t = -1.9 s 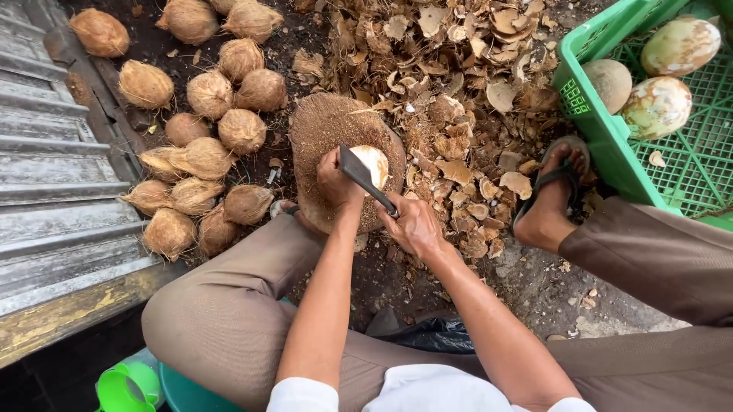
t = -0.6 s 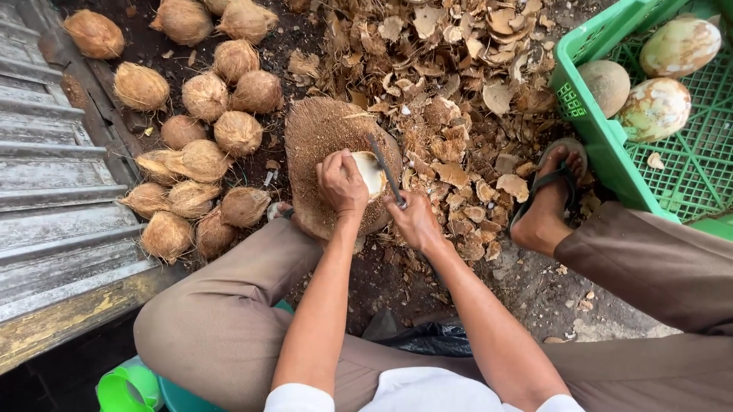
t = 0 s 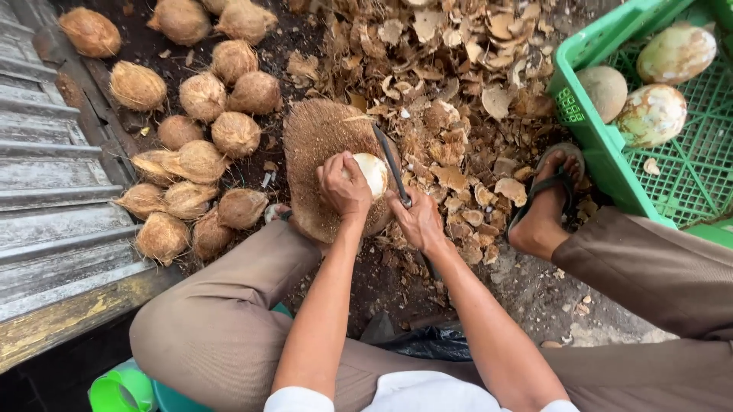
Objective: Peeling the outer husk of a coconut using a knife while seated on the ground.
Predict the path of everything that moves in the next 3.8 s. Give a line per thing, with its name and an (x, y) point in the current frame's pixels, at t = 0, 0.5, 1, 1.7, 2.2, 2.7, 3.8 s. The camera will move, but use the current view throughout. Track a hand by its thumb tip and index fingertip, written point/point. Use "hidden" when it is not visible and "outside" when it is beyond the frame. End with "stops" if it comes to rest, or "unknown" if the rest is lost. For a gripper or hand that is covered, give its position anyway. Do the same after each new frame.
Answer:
peeled white coconut: (364, 177) (365, 179) (358, 183) (346, 186) (349, 180) (352, 182) (355, 186)
long dark knife: (404, 199) (407, 199) (396, 202) (399, 215) (385, 206) (393, 206) (405, 212)
left hand: (345, 157)/(351, 156) (348, 157)/(351, 154) (338, 164)/(344, 160) (332, 170)/(327, 167) (333, 161)/(337, 155) (334, 164)/(335, 156) (352, 162)/(339, 160)
right hand: (387, 198)/(393, 218) (390, 198)/(396, 215) (385, 213)/(387, 225) (385, 218)/(384, 226) (374, 207)/(380, 225) (382, 210)/(385, 224) (389, 211)/(392, 221)

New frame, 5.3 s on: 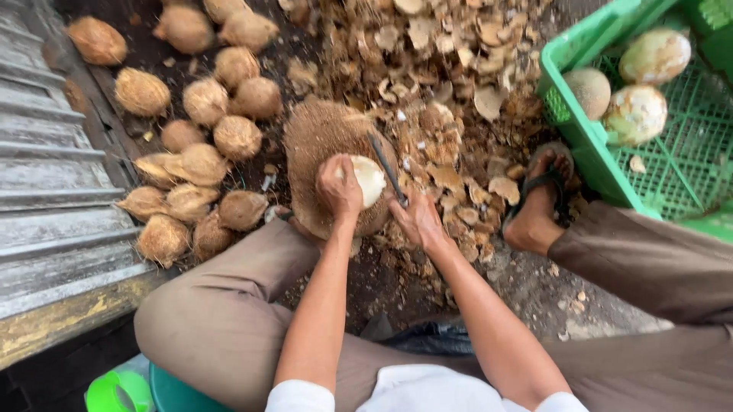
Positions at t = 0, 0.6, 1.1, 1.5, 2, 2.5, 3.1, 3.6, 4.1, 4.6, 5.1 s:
long dark knife: (401, 199) (400, 198) (411, 199) (407, 200) (414, 203) (408, 196) (402, 206) (405, 209) (407, 208) (405, 208) (386, 196)
left hand: (342, 157)/(345, 158) (351, 159)/(352, 155) (350, 165)/(354, 155) (353, 166)/(354, 156) (349, 162)/(353, 156) (336, 165)/(342, 162) (337, 167)/(341, 162) (357, 176)/(343, 160) (363, 190)/(329, 160) (380, 211)/(345, 154) (377, 206)/(349, 153)
right hand: (392, 197)/(394, 208) (387, 202)/(395, 224) (404, 201)/(410, 216) (398, 204)/(399, 215) (401, 194)/(402, 205) (394, 192)/(395, 212) (386, 200)/(385, 207) (388, 210)/(395, 220) (390, 205)/(395, 217) (389, 206)/(395, 217) (379, 198)/(387, 217)

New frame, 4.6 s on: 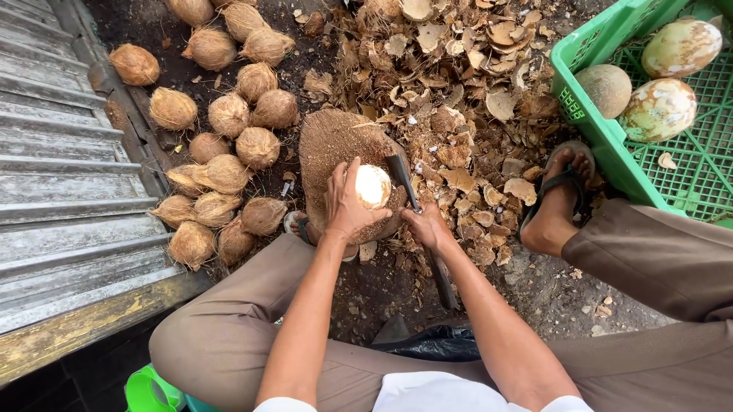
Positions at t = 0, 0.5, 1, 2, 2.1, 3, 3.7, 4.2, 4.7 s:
peeled white coconut: (369, 188) (372, 181) (372, 177) (368, 178) (369, 174) (382, 176) (362, 188) stops
long dark knife: (417, 212) (395, 200) (401, 197) (418, 204) (419, 196) (425, 204) (412, 210) (399, 204) (407, 205)
left hand: (391, 215)/(356, 159) (389, 210)/(361, 159) (382, 205)/(361, 159) (378, 201)/(352, 157) (378, 198)/(353, 155) (389, 188)/(372, 153) (372, 174)/(347, 167) (352, 164)/(348, 168) (353, 165)/(348, 168)
right hand: (401, 209)/(407, 221) (388, 202)/(397, 220) (392, 204)/(400, 221) (404, 209)/(410, 223) (401, 189)/(405, 209) (403, 195)/(413, 211) (391, 204)/(397, 219) (386, 207)/(394, 224) (393, 208)/(395, 223)

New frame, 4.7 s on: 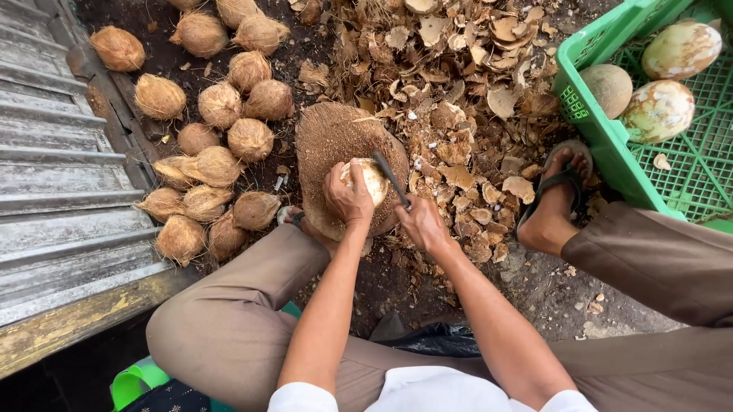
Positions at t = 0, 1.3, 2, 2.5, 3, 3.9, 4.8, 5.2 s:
right hand: (392, 205)/(394, 221) (390, 203)/(394, 221) (396, 202)/(398, 217) (396, 192)/(396, 205) (390, 199)/(390, 212) (395, 209)/(396, 223) (395, 198)/(399, 215) (392, 208)/(392, 216)

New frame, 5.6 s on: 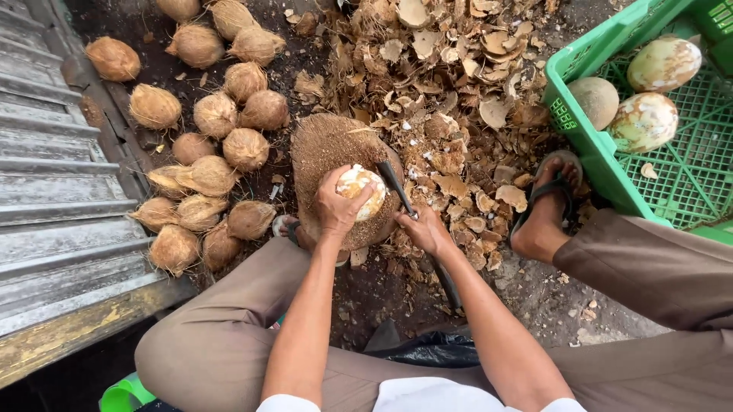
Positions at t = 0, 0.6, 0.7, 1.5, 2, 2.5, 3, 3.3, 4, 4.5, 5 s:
peeled white coconut: (361, 192) (364, 186) (367, 186) (359, 207) (358, 191) (361, 190) stops
long dark knife: (413, 215) (402, 208) (415, 209) (408, 223) (414, 210) (388, 210) (399, 213) (406, 200) (411, 206) (415, 207) (405, 210)
left hand: (372, 186)/(352, 171) (352, 167)/(359, 166) (351, 167)/(357, 164) (368, 214)/(339, 185) (374, 212)/(341, 170) (376, 218)/(343, 165) (368, 222)/(346, 167) (368, 221)/(346, 165) (367, 220)/(344, 166) (377, 215)/(345, 174) (380, 211)/(346, 174)
right hand: (393, 215)/(404, 231) (393, 214)/(395, 226) (402, 208)/(406, 223) (392, 223)/(399, 233) (392, 210)/(400, 223) (386, 216)/(391, 229) (394, 217)/(395, 228) (394, 203)/(395, 213) (393, 207)/(400, 224) (399, 202)/(402, 217) (392, 211)/(399, 231)

